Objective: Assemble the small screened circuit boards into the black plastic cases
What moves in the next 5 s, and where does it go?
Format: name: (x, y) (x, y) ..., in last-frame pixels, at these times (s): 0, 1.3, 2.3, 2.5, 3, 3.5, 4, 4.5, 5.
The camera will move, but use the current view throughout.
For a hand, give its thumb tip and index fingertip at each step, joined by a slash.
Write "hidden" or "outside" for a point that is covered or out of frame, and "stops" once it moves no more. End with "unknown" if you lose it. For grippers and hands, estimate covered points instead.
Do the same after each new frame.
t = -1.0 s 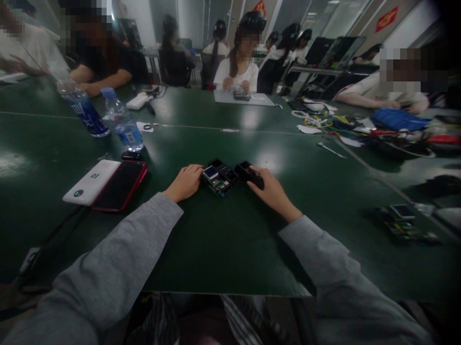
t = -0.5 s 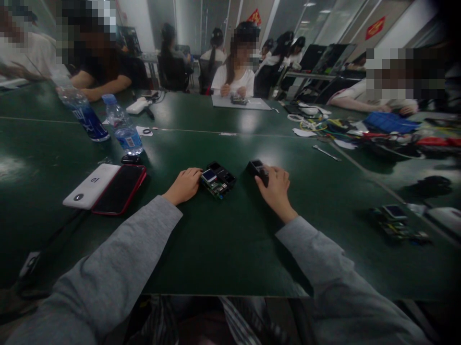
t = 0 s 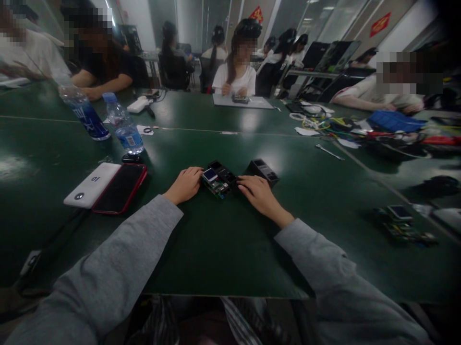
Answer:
black plastic case: (264, 172) (254, 172) (251, 171) stops
right hand: (240, 186)/(236, 183) (255, 180)/(257, 167) (248, 183)/(244, 171) (247, 183)/(243, 174) (244, 185)/(241, 176) (243, 187)/(239, 180) stops

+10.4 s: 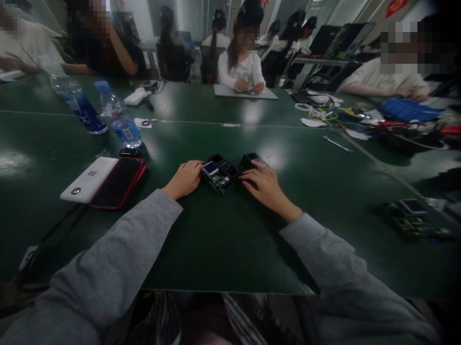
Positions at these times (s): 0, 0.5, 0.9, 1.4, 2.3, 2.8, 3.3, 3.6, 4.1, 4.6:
black plastic case: (254, 163) (254, 163) (254, 163) (254, 163) (254, 163) (254, 163) (267, 164) (248, 167) (245, 164) (250, 159)
right hand: (245, 182)/(240, 179) (245, 182)/(240, 179) (245, 182)/(240, 179) (245, 183)/(239, 179) (245, 183)/(240, 180) (246, 182)/(241, 172) (262, 171)/(266, 158) (252, 177)/(249, 161) (245, 182)/(237, 167) (243, 188)/(234, 173)

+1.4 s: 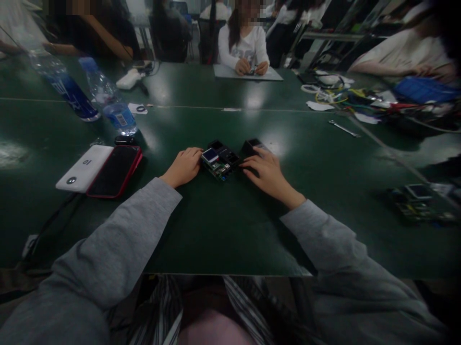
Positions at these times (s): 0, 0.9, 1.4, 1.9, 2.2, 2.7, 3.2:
black plastic case: (254, 149) (254, 149) (254, 149) (270, 150) (250, 153) (246, 150) (252, 143)
right hand: (246, 170)/(240, 167) (246, 171)/(240, 167) (247, 169)/(242, 158) (264, 157)/(269, 143) (254, 163)/(250, 147) (246, 169)/(238, 152) (243, 174)/(235, 159)

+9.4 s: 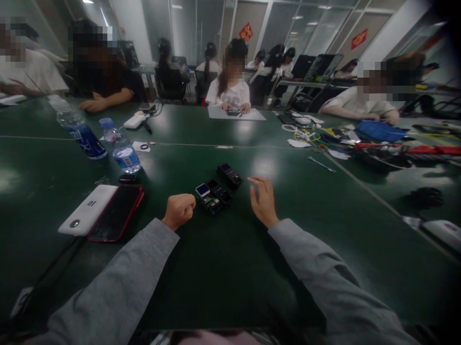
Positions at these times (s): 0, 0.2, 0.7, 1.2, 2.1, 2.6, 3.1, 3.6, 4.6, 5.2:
left hand: (188, 203)/(190, 211) (191, 204)/(191, 212) (216, 215)/(203, 217) (215, 226)/(202, 224) (222, 259)/(208, 252) (225, 211)/(215, 219) (227, 219)/(210, 218) (216, 221)/(202, 216) (212, 214)/(200, 209) (211, 213)/(201, 209)
right hand: (253, 189)/(247, 181) (242, 207)/(239, 218) (200, 248)/(203, 257) (198, 272)/(204, 274) (178, 293)/(189, 285) (177, 233)/(191, 234) (177, 248)/(177, 252) (182, 237)/(178, 244) (187, 226)/(181, 232) (187, 226)/(182, 233)

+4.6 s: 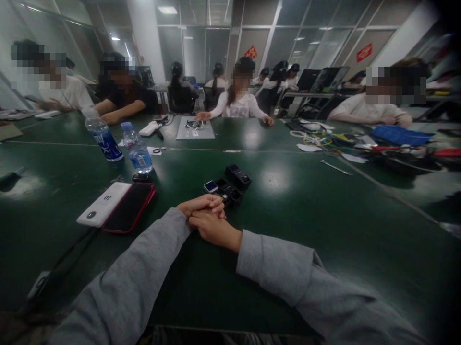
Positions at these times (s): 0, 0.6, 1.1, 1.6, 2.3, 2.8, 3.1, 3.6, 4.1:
left hand: (221, 210)/(210, 205) (221, 208)/(210, 204) (220, 208)/(210, 204) (221, 207)/(211, 204) (222, 208)/(211, 204) (201, 188)/(194, 189) (200, 191)/(200, 192) (149, 200)/(143, 192) (147, 201)/(136, 193)
right hand: (197, 224)/(190, 229) (197, 222)/(191, 229) (197, 222)/(192, 229) (196, 222)/(192, 229) (197, 222)/(192, 229) (201, 211)/(196, 219) (203, 209)/(197, 214) stops

